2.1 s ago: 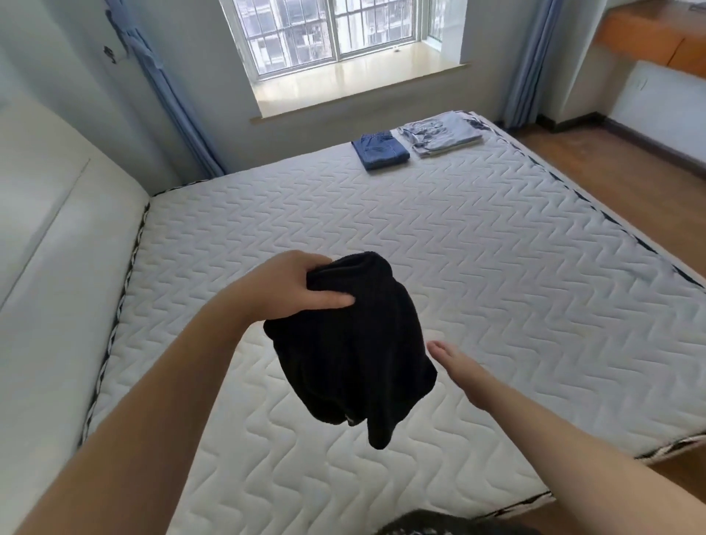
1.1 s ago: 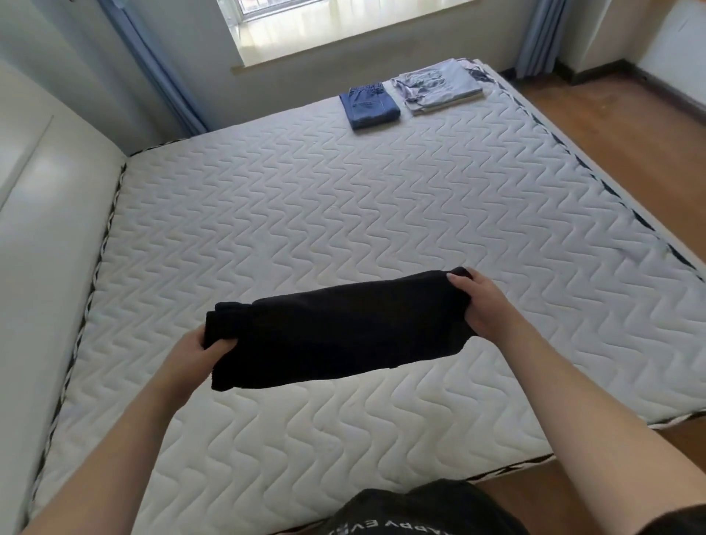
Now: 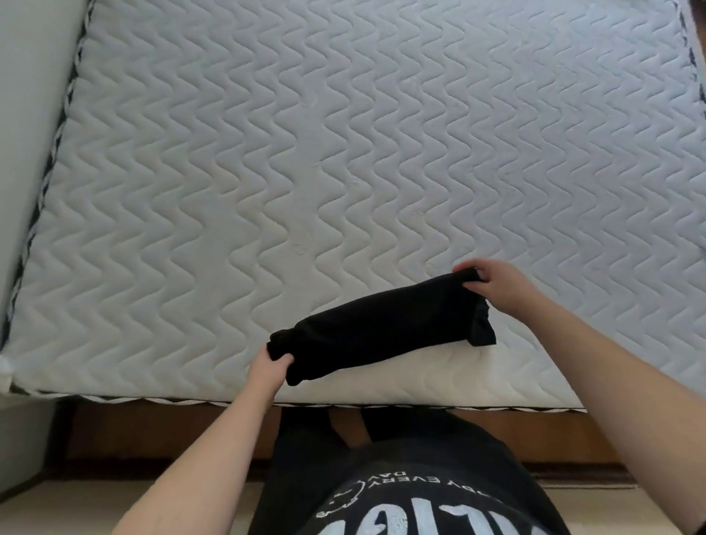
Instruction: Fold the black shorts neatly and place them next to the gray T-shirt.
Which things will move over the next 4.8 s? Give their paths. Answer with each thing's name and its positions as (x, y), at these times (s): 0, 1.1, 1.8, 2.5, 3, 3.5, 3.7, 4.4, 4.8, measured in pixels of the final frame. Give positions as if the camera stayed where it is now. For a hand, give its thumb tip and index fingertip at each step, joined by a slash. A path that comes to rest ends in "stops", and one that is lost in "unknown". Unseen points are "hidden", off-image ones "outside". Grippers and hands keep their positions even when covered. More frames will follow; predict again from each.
black shorts: (381, 324) (267, 295) (290, 307) (305, 301) (306, 297) (303, 296) (301, 292) stops
left hand: (290, 359)/(287, 346) (191, 311)/(189, 300) (313, 262)/(321, 252) (309, 225)/(308, 221) (309, 231)/(308, 222) (309, 223)/(303, 224) (310, 221)/(305, 225) (315, 229)/(311, 219) (319, 229)/(316, 229)
right hand: (467, 284)/(453, 274) (331, 248)/(325, 241) (352, 269)/(358, 254) (360, 258)/(360, 267) (352, 249)/(365, 250) (368, 239)/(364, 248) (356, 230)/(358, 240) (368, 232)/(373, 238) (364, 243)/(370, 251)

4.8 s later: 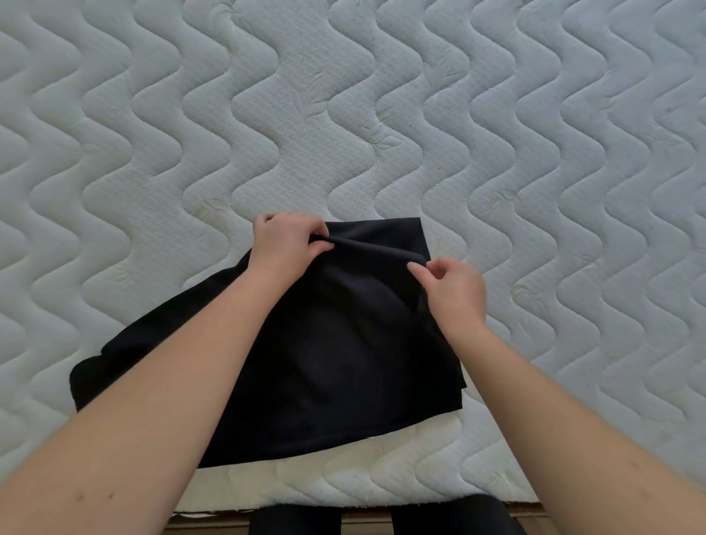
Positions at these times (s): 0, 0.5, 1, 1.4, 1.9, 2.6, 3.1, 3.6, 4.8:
black shorts: (303, 353) (305, 352) (300, 348) (296, 353) (291, 379) (274, 378) (270, 381) (269, 379) (407, 342)
left hand: (332, 237)/(325, 235) (328, 229)/(314, 208) (293, 215)/(288, 217) (290, 240)/(279, 236) (300, 312)/(310, 282) (325, 371)/(322, 352) (319, 353)/(290, 313) (324, 354)/(296, 308) (441, 354)/(439, 312)
right hand: (413, 260)/(421, 270) (420, 235)/(424, 217) (417, 230)/(433, 217) (384, 242)/(382, 219) (429, 274)/(397, 251) (444, 331)/(424, 300) (316, 315)/(307, 278) (397, 297)/(432, 255) (568, 312)/(576, 323)

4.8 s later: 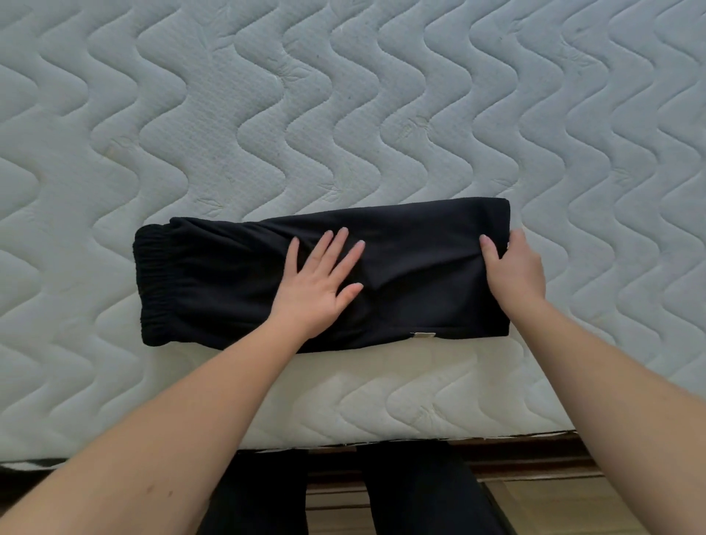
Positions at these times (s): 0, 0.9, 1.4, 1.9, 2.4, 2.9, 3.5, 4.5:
black shorts: (325, 276) (300, 283) (215, 291) (200, 283) (230, 280) (219, 262) (303, 238) (305, 240)
left hand: (356, 283)/(353, 241) (241, 270)/(231, 230) (225, 268)/(229, 235) (96, 250)/(129, 246) (157, 225)/(166, 241) (142, 256)/(140, 223) (219, 310)/(244, 280) (243, 253)/(207, 241)
right hand: (486, 237)/(498, 251) (416, 227)/(396, 198) (186, 222)/(181, 193) (149, 256)/(141, 226) (292, 221)/(326, 209) (292, 224)/(298, 207) (408, 285)/(391, 262) (339, 286)/(341, 318)

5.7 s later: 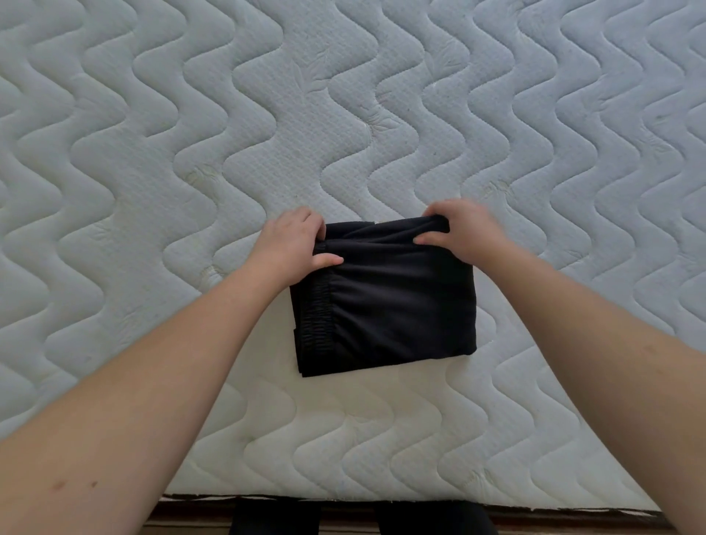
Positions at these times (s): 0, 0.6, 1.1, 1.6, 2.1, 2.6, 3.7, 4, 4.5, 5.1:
black shorts: (384, 296) (382, 287) (384, 292) (383, 290) (405, 318) outside hidden hidden hidden hidden
left hand: (343, 257)/(320, 238) (381, 299)/(363, 260) (340, 288)/(315, 248) (342, 296)/(308, 293) (351, 322)/(321, 280) outside unknown
right hand: (413, 237)/(422, 224) (403, 267)/(414, 230) (436, 277)/(464, 237) (439, 275)/(454, 271) (467, 316)/(495, 278) outside unknown

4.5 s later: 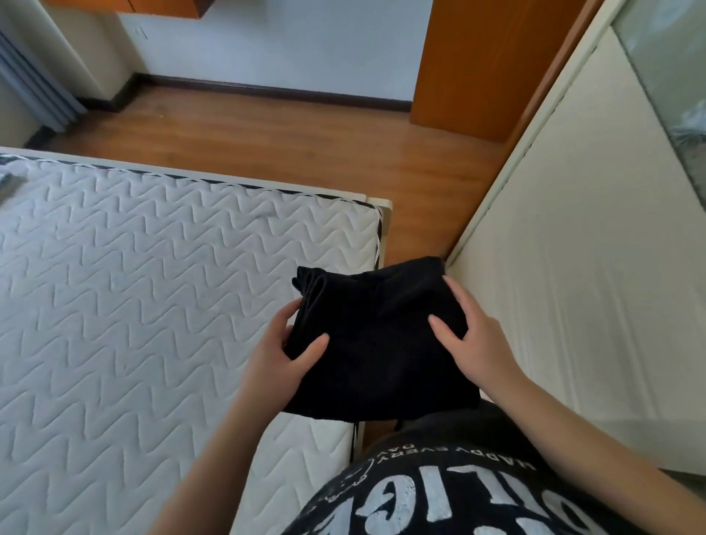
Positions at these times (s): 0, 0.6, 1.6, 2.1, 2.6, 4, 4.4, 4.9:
black shorts: (381, 342) (378, 203) (357, 110) (370, 54) outside outside outside outside
left hand: (326, 335)/(307, 298) (345, 206)/(323, 181) (326, 119)/(306, 104) (349, 58)/(330, 53) outside outside outside outside
right hand: (429, 316)/(441, 273) (408, 185)/(409, 156) (379, 94)/(375, 70) (387, 43)/(382, 29) outside outside outside outside

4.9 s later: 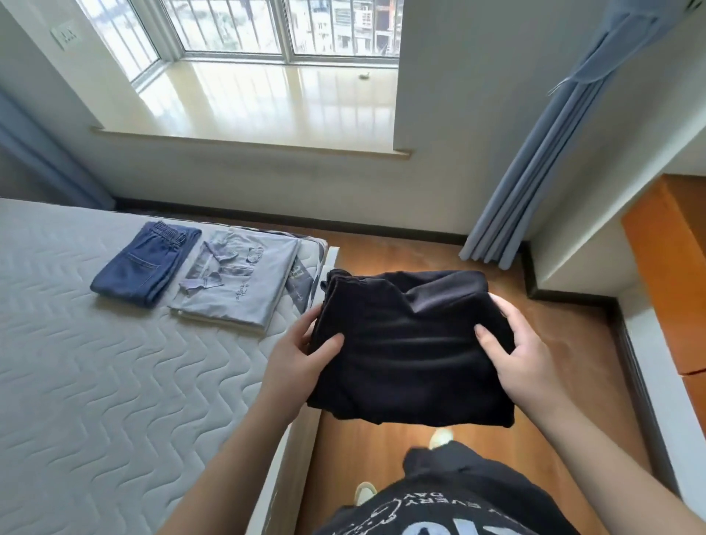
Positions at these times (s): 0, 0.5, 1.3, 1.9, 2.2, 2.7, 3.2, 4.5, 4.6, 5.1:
black shorts: (411, 347) (439, 211) (349, 114) (300, 80) (253, 86) (183, 103) (136, 128) (139, 249) (141, 249) (147, 255)
left hand: (342, 339)/(334, 303) (394, 200)/(376, 180) (313, 117)/(300, 111) (273, 89)/(259, 79) (227, 96)/(209, 92) (158, 113)/(136, 115) (121, 148)/(92, 140) (116, 262)/(105, 288) (111, 261)/(108, 287) (117, 271)/(112, 290)
right hand: (476, 326)/(483, 294) (481, 195)/(482, 178) (376, 95)/(374, 81) (315, 64)/(309, 52) (263, 70)/(254, 57) (193, 87)/(181, 77) (149, 114)/(130, 108) (141, 225)/(148, 225) (132, 226)/(143, 228) (145, 232)/(151, 231)

